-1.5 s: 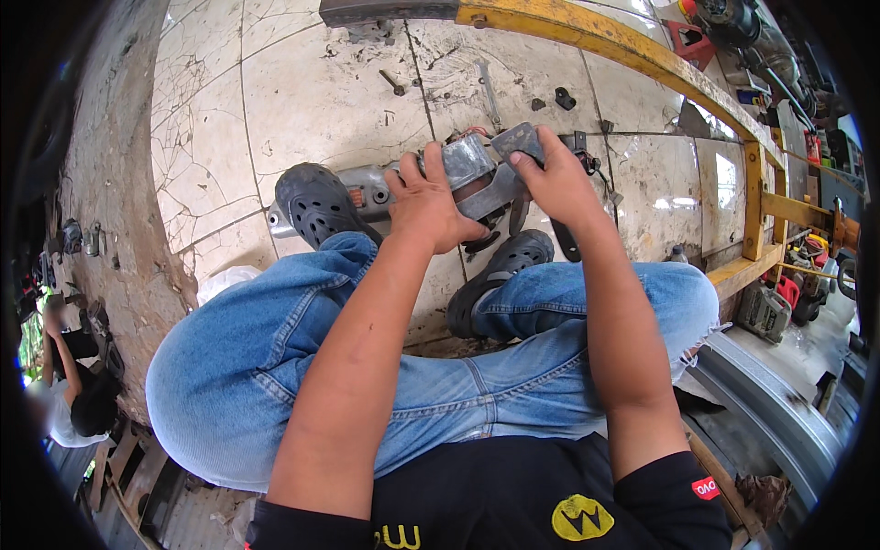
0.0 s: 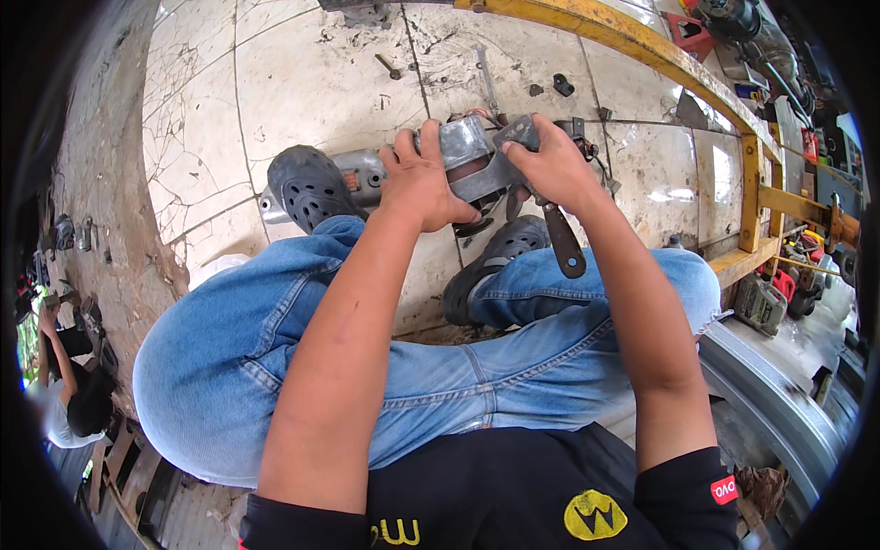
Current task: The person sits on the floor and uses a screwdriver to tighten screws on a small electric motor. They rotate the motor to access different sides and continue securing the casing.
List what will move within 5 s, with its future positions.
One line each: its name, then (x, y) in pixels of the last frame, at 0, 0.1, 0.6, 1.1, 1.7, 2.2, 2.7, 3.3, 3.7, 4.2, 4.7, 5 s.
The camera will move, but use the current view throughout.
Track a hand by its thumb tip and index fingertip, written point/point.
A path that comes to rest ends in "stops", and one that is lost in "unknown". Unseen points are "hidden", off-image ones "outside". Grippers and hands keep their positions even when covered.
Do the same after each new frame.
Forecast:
metal scraper with dark handle: (524, 143) (523, 143) (515, 144) (508, 132) (504, 135) (504, 133) (508, 130) (505, 130) (502, 132) (501, 129) (500, 130) (505, 125)
right hand: (507, 146)/(517, 140) (505, 147)/(514, 138) (504, 154)/(510, 141) (510, 142)/(502, 114) (506, 143)/(501, 114) (502, 141)/(502, 113) (507, 140)/(504, 117) (503, 144)/(493, 119) (503, 147)/(488, 122) (503, 146)/(488, 123) (500, 143)/(487, 117) (505, 138)/(498, 121)

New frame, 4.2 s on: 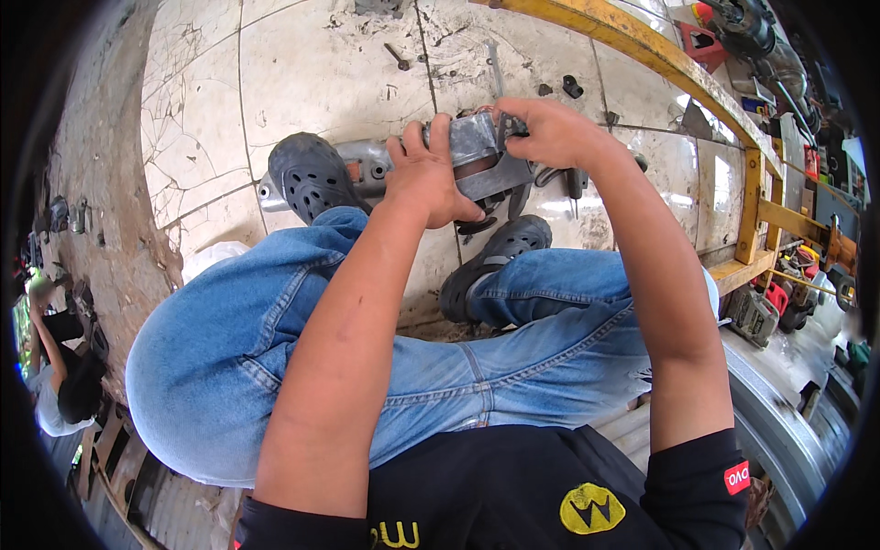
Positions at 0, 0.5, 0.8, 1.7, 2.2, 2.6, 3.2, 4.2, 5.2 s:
metal scraper with dark handle: (512, 128) (510, 129) (515, 123) (486, 128) (481, 131) (469, 128) (470, 124) (473, 132) (519, 126)
left hand: (473, 213)/(440, 116) (473, 213)/(440, 115) (475, 215)/(442, 116) (464, 213)/(421, 111) (461, 220)/(427, 117) (460, 218)/(427, 118) (461, 218)/(428, 119) (461, 217)/(428, 116) (471, 209)/(440, 109)
right hand: (512, 145)/(498, 120) (510, 142)/(498, 114) (515, 137)/(508, 119) (504, 163)/(495, 132) (471, 168)/(470, 137) (466, 155)/(469, 128) (464, 155)/(468, 126) (466, 161)/(474, 142) (501, 136)/(532, 112)

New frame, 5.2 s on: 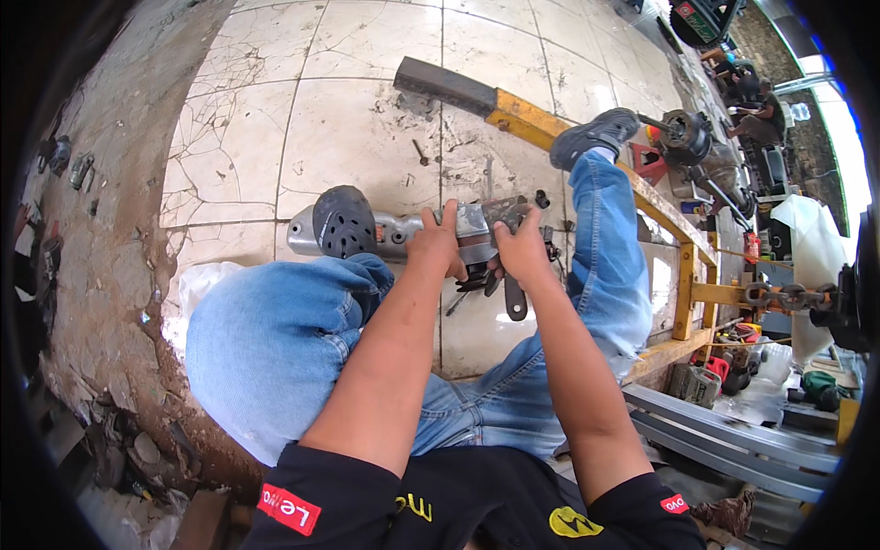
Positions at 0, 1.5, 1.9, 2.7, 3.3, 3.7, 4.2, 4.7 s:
silver electric motor with brown band: (474, 239) (457, 236) (458, 239) stops
metal scraper with dark handle: (506, 220) (475, 219) (477, 221) (477, 220) (479, 222) (477, 215) (480, 225) (477, 212)
right hand: (495, 225)/(515, 211) (469, 243)/(473, 215) (473, 242)/(474, 220) (478, 245)/(477, 225) (477, 249)/(478, 227) (476, 239)/(476, 214) (477, 247)/(478, 221) (474, 235)/(476, 210)

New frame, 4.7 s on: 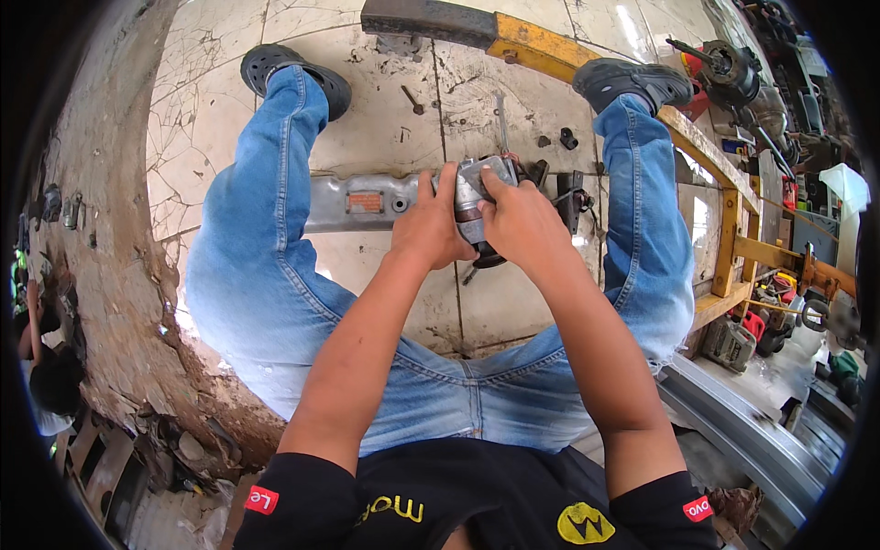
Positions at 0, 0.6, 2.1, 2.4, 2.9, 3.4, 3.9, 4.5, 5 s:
metal scraper with dark handle: (490, 175) (530, 172) (509, 185) (516, 182) (509, 184) (509, 184) (509, 175) (497, 165) (495, 172)
right hand: (487, 205)/(488, 171) (530, 186)/(530, 184) (503, 205)/(525, 156) (509, 199)/(537, 152) (510, 203)/(533, 153) (504, 206)/(527, 156) (519, 204)/(510, 178) (499, 188)/(494, 167) (501, 198)/(494, 173)

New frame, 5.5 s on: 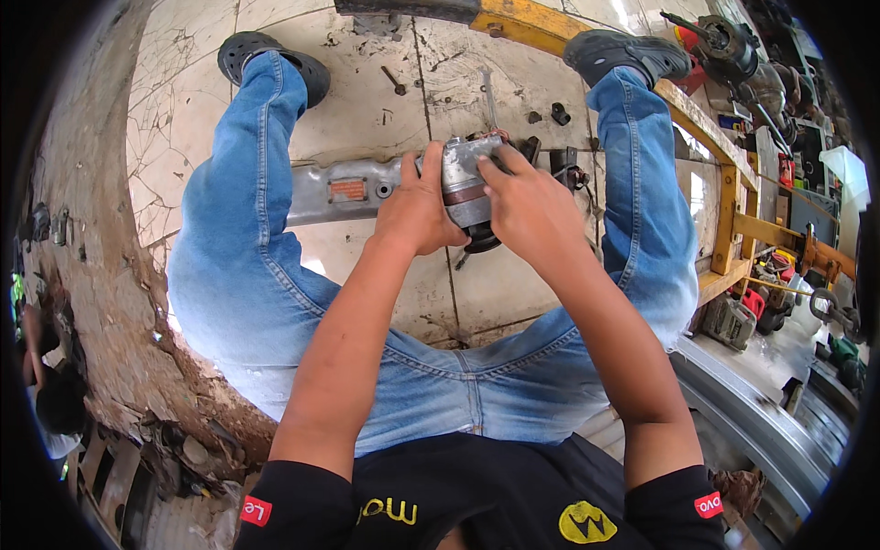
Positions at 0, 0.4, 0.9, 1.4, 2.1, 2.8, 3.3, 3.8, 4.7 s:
metal scraper with dark handle: (487, 161) (478, 156) (481, 175) (487, 160) (471, 152) (559, 160) (530, 256) (512, 265) (512, 265)
left hand: (459, 244)/(436, 145) (459, 244)/(434, 144) (456, 245)/(434, 146) (457, 245)/(432, 148) (458, 247)/(433, 148) (445, 238)/(420, 141) (437, 244)/(409, 143) (446, 252)/(419, 157) (462, 249)/(426, 147)
right hand: (499, 195)/(487, 167) (495, 200)/(479, 164) (489, 208)/(480, 182) (493, 191)/(485, 167) (481, 179)/(473, 156) (553, 159)/(557, 152) (549, 199)/(558, 201) (506, 157)/(514, 154) (508, 162)/(507, 147)

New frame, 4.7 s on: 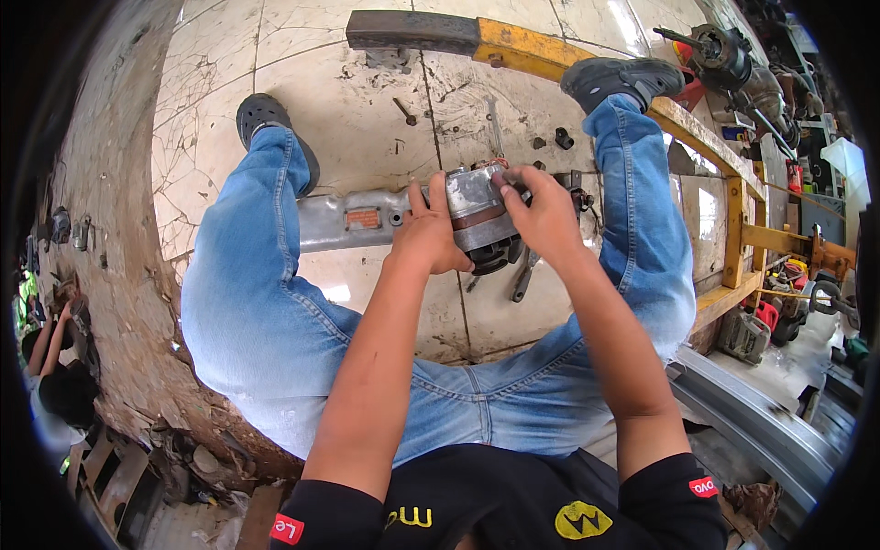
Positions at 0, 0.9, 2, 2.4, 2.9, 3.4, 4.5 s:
small piece of brown sandpaper: (510, 180) (493, 191) (487, 186) (485, 173) (480, 177) (478, 170) (484, 169)
right hand: (508, 186)/(507, 173) (505, 212)/(500, 191) (499, 213)/(493, 192) (485, 207)/(487, 178) (467, 218)/(483, 178) (464, 208)/(476, 168) (472, 202)/(477, 168)

